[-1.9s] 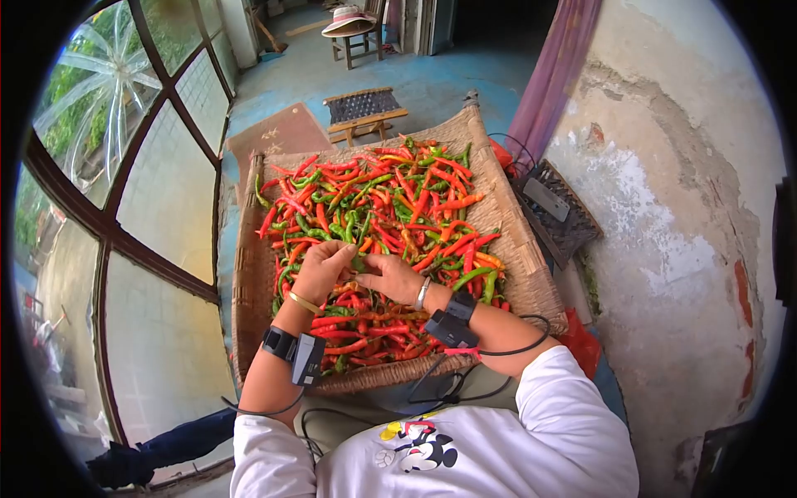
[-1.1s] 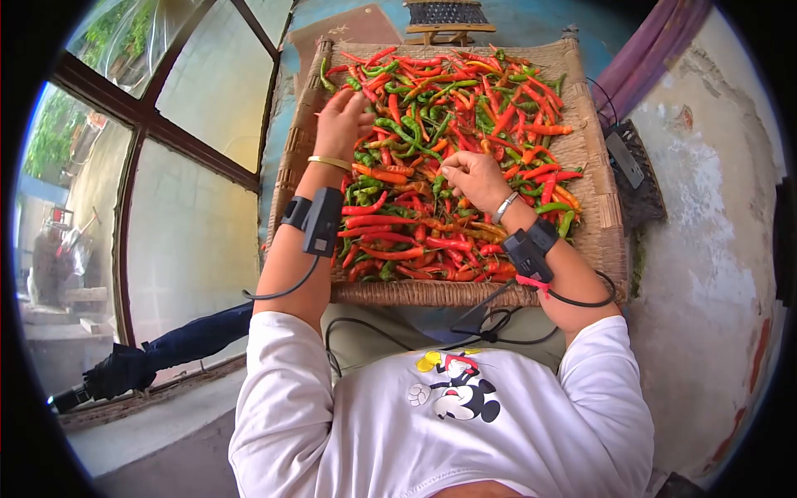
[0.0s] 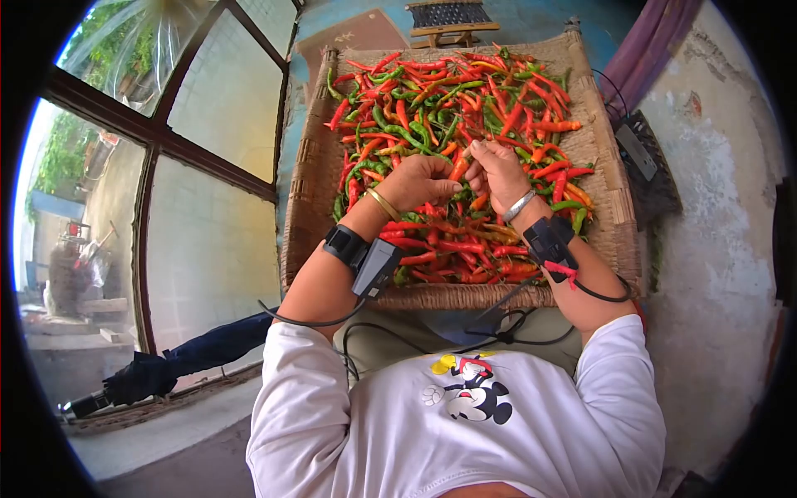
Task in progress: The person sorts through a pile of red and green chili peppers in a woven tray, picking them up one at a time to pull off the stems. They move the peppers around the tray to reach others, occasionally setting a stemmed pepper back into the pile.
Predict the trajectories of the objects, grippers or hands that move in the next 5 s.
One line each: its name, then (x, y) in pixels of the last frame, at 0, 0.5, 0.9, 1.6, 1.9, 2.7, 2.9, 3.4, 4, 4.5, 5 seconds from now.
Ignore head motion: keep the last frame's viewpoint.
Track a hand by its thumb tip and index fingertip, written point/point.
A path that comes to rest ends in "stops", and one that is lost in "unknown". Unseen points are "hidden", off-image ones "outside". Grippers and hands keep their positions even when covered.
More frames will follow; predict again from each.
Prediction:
tapered orange-red chili pepper: hidden hidden hidden (452, 177) (444, 133) (450, 138) (446, 140) hidden hidden hidden hidden
left hand: (457, 183)/(456, 182) (399, 121)/(398, 119) (455, 224)/(451, 212) (440, 183)/(446, 178) (426, 139)/(436, 131) (445, 153)/(446, 135) (442, 150)/(446, 150) (396, 109)/(399, 105) (429, 183)/(428, 176) (418, 143)/(413, 142) (440, 148)/(443, 151)
right hand: (474, 142)/(466, 156) (483, 139)/(468, 148) (477, 143)/(469, 153) (481, 135)/(476, 142) (458, 156)/(452, 153) (436, 186)/(441, 195) (441, 187)/(451, 195) (464, 151)/(458, 166) (462, 158)/(460, 166) (480, 138)/(477, 133) (440, 185)/(453, 187)

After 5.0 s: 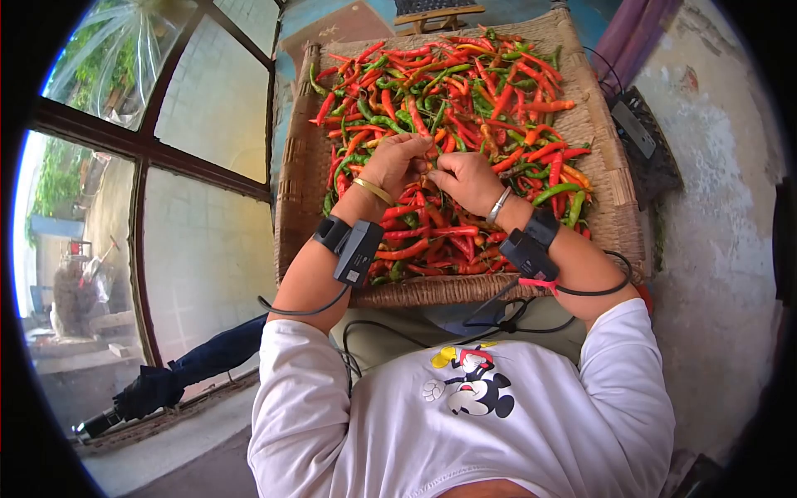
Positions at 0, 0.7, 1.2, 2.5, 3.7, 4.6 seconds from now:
curved orange chili pepper: hidden hidden hidden hidden (434, 158) (368, 103)
left hand: (426, 137)/(430, 140) (403, 180)/(396, 173) (439, 170)/(435, 160) (428, 184)/(429, 172) (448, 173)/(443, 167) (425, 174)/(426, 164)
right hand: (429, 175)/(443, 177) (443, 148)/(441, 160) (445, 140)/(440, 150) (458, 139)/(448, 147) (442, 156)/(444, 149) (454, 139)/(446, 150)

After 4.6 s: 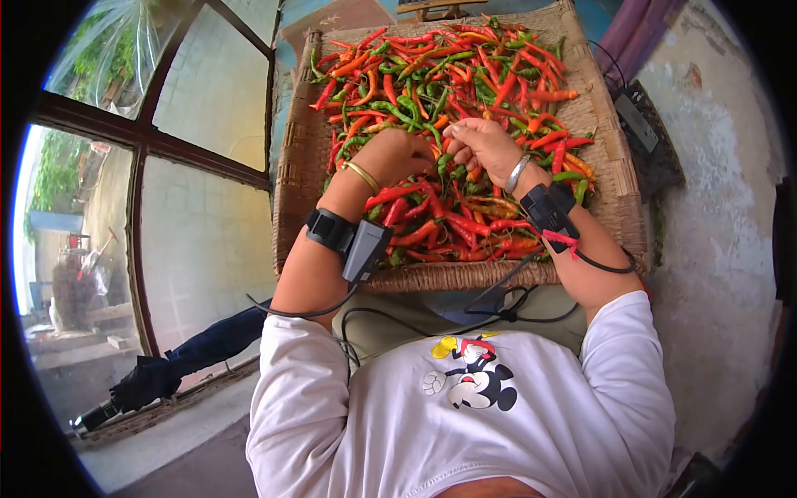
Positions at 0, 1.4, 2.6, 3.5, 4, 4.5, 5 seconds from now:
woven tray: (452, 147) (452, 147) (456, 133) (472, 134) (472, 134) (458, 134) (462, 133)
left hand: (427, 159)/(428, 149) (424, 121)/(421, 135) (456, 202)/(461, 183) (472, 212)/(473, 202) (484, 175)/(484, 170) (473, 172)/(472, 164) (474, 182)/(475, 173)
right hand: (457, 124)/(448, 135) (432, 148)/(431, 162) (601, 122)/(603, 112) (571, 173)/(578, 168) (582, 171)/(586, 158) (613, 100)/(623, 91) (607, 102)/(609, 97)

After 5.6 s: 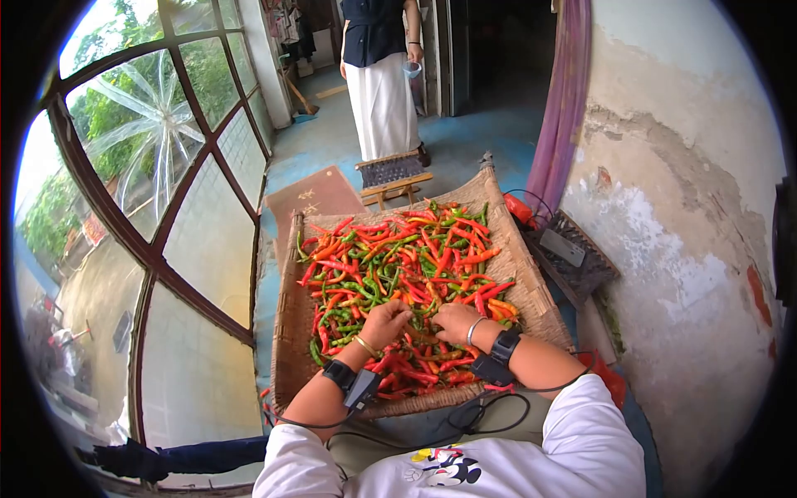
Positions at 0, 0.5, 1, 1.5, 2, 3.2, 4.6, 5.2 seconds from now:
yellow-brown chili pepper: hidden hidden (434, 319) (448, 303) (428, 301) hidden hidden hidden
left hand: (410, 314)/(408, 316) (412, 309)/(412, 313) (423, 317)/(423, 310) (406, 300)/(406, 320) (432, 330)/(425, 330) (404, 319)/(401, 318) (426, 353)/(413, 340) (411, 321)/(406, 318)
right hand: (440, 333)/(437, 323) (419, 341)/(426, 331) (428, 299)/(427, 308) (441, 284)/(433, 282) (429, 299)/(425, 277) (420, 351)/(407, 340) (441, 286)/(436, 281) (424, 423)/(413, 422)

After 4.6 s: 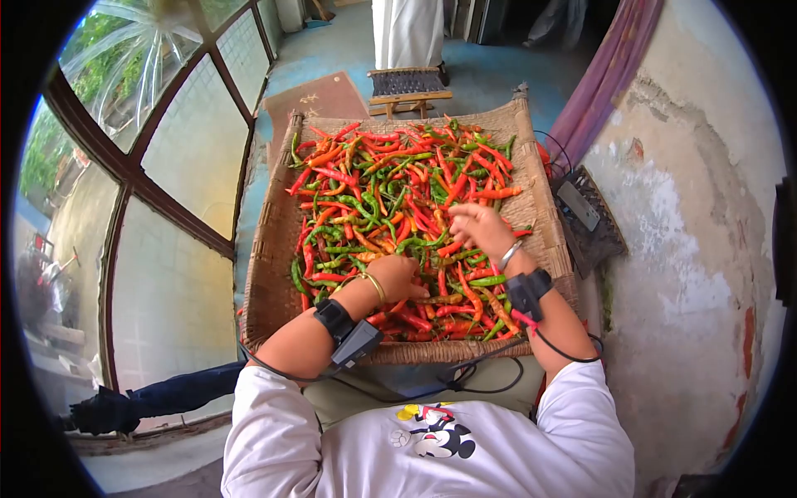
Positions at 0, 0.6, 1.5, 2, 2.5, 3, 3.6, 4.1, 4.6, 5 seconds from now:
bright orange chili pepper: hidden hidden (429, 230) (446, 213) (484, 158) (431, 208) hidden hidden hidden hidden
left hand: (425, 294)/(411, 276) (415, 255)/(408, 250) (410, 229)/(413, 227) (410, 229)/(412, 227) (296, 182)/(341, 171) (319, 189)/(363, 188) (412, 229)/(421, 240) (396, 297)/(391, 282) (407, 249)/(400, 248) (401, 233)/(398, 240)
right hand: (456, 219)/(450, 213) (418, 387)/(404, 382) (425, 225)/(427, 216) (466, 199)/(460, 202) (505, 160)/(490, 154) (450, 199)/(445, 199) (446, 233)/(435, 235) (450, 312)/(445, 295) (420, 245)/(417, 236) (396, 264)/(398, 277)

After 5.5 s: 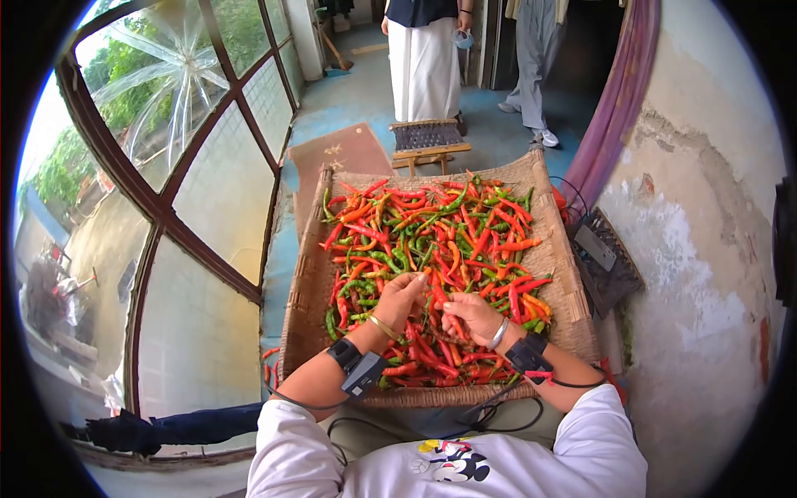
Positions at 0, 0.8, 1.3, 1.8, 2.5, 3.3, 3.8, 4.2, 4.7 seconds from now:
long red chili pepper: (450, 319) (454, 284) hidden hidden hidden hidden hidden hidden hidden
left hand: (421, 274)/(425, 282) (401, 268)/(417, 278) (438, 340)/(437, 329) (433, 346)/(435, 337) (431, 288)/(433, 290) (439, 311)/(427, 312) (424, 351)/(424, 342) (420, 359)/(417, 350) (424, 317)/(420, 317)
right hand: (447, 302)/(443, 310) (454, 297)/(447, 301) (454, 337)/(453, 321) (458, 347)/(460, 336) (460, 312)/(457, 318) (474, 215)/(464, 231) (453, 359)/(455, 347) (441, 358)/(450, 348) (438, 339)/(448, 344)

